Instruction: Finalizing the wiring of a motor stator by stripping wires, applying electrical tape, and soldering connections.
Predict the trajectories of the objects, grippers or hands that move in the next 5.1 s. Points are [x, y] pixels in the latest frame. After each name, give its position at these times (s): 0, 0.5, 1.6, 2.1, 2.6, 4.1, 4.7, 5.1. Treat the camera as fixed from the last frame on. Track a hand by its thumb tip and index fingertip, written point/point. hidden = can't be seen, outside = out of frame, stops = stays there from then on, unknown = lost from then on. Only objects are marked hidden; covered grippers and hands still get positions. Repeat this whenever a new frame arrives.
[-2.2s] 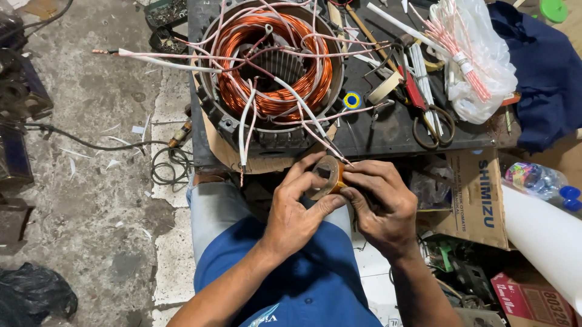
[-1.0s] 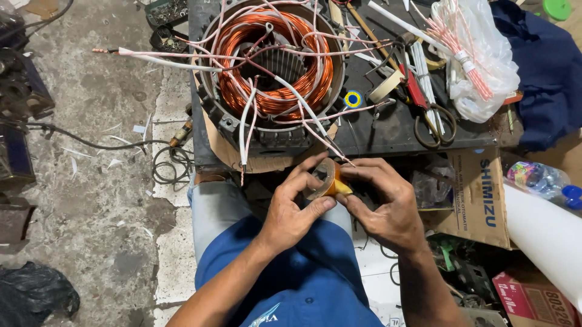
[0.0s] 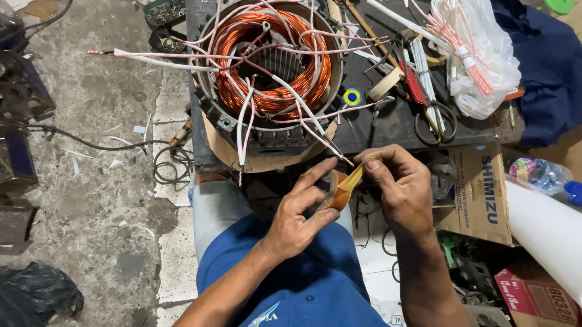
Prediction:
roll of amber tape: [335, 193] [326, 195] [329, 190] [416, 122] [387, 124] [377, 126] stops
left hand: [338, 211]/[330, 210] [333, 214]/[321, 211] [332, 192]/[324, 199] unknown
right hand: [367, 157]/[362, 161] [370, 155]/[362, 161] [341, 204]/[344, 158] [411, 137]/[433, 112] [384, 142]/[389, 123] [324, 153]/[343, 139] [327, 151]/[332, 142] [333, 143]/[341, 132]

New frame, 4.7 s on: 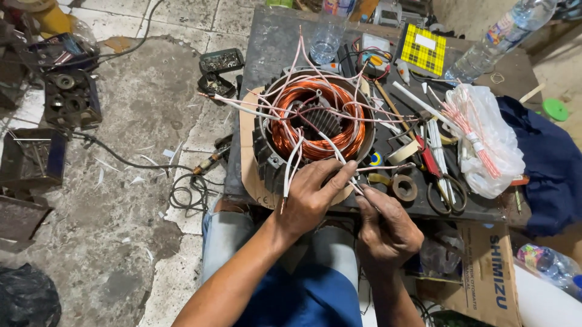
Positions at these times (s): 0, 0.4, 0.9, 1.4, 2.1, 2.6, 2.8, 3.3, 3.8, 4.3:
left hand: [343, 177]/[352, 162] [336, 171]/[339, 161] [333, 170]/[346, 162] [348, 169]/[356, 166] [347, 172]/[361, 161] [348, 175]/[363, 163] [346, 173]/[365, 161] [348, 175]/[360, 164] [348, 178]/[355, 168] [344, 184]/[350, 168]
right hand: [361, 199]/[367, 193] [367, 193]/[375, 186] [362, 200]/[368, 194] [363, 194]/[372, 190] [357, 201]/[363, 198] [357, 200]/[364, 197] [357, 202]/[364, 198] [347, 207]/[352, 203] [357, 199]/[362, 194] [339, 197]/[339, 194]

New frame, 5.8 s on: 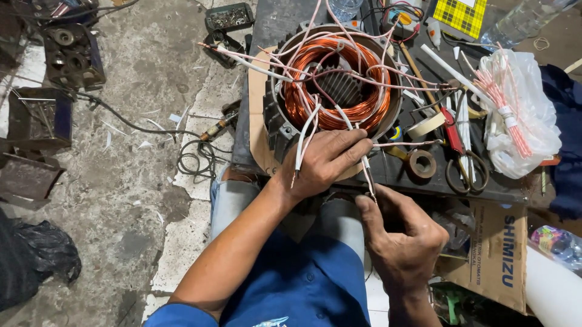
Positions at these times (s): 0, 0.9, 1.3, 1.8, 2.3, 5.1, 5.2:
left hand: [364, 158]/[369, 141] [362, 159]/[370, 139] [331, 167]/[350, 151] [328, 155]/[341, 138] [328, 157]/[344, 140] outside/[375, 323] [317, 275]/[319, 251]
right hand: [367, 197]/[375, 187] [338, 219]/[384, 192] [359, 194]/[372, 191] [343, 167]/[374, 143] [333, 167]/[372, 148] [309, 165]/[330, 144] [315, 167]/[330, 145]

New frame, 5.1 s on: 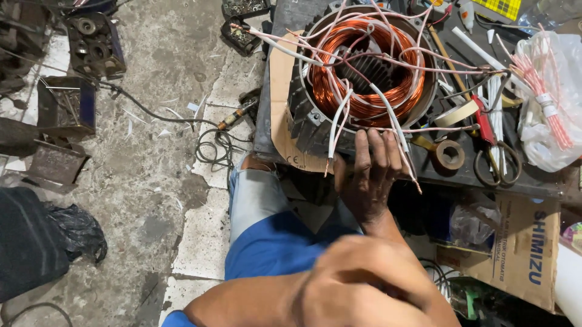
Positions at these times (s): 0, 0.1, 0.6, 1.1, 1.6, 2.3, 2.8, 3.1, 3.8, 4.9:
motor stator with copper windings and leads: [362, 80] [362, 80] [363, 81] [361, 78] [359, 77] [358, 80] [355, 80] [354, 83] [349, 87] [358, 87]
left hand: outside/[432, 322] [370, 269]/[369, 245] [348, 162]/[333, 150] [340, 147]/[330, 136] [307, 141]/[302, 140] [320, 148]/[315, 138] [326, 149]/[328, 137] [323, 152]/[333, 139] [235, 28]/[234, 25] [292, 15]/[291, 28]
right hand: [337, 156]/[360, 135] [343, 158]/[360, 136] [345, 160]/[358, 133] [341, 152]/[359, 132] [335, 154]/[358, 133] [334, 156]/[357, 131] [324, 147]/[341, 113] [323, 149]/[341, 116] [321, 150]/[345, 128] [326, 151]/[342, 129]

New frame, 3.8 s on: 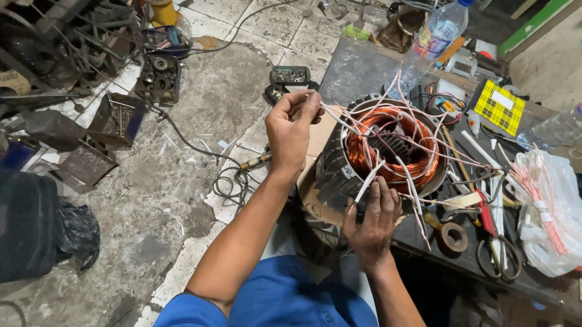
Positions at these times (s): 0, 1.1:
left hand: [315, 95]/[312, 93] [348, 94]/[344, 103]

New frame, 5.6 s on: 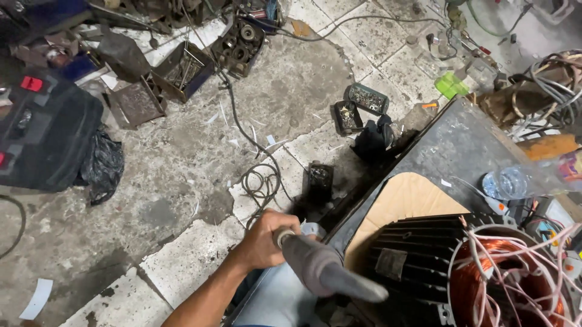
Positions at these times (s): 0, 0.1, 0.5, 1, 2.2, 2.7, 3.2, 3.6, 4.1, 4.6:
motor stator with copper windings and leads: hidden [470, 275] [483, 294] [498, 299] [511, 320] [503, 315] [505, 324] stops
large soldering iron: [305, 254] [308, 278] [335, 288] [265, 225] [507, 127] [575, 235] outside outside outside outside
left hand: [311, 247]/[297, 250] [312, 262]/[297, 269] [323, 289]/[308, 285] [313, 227]/[284, 237] [526, 160]/[483, 178] [562, 284]/[515, 275] outside outside outside outside

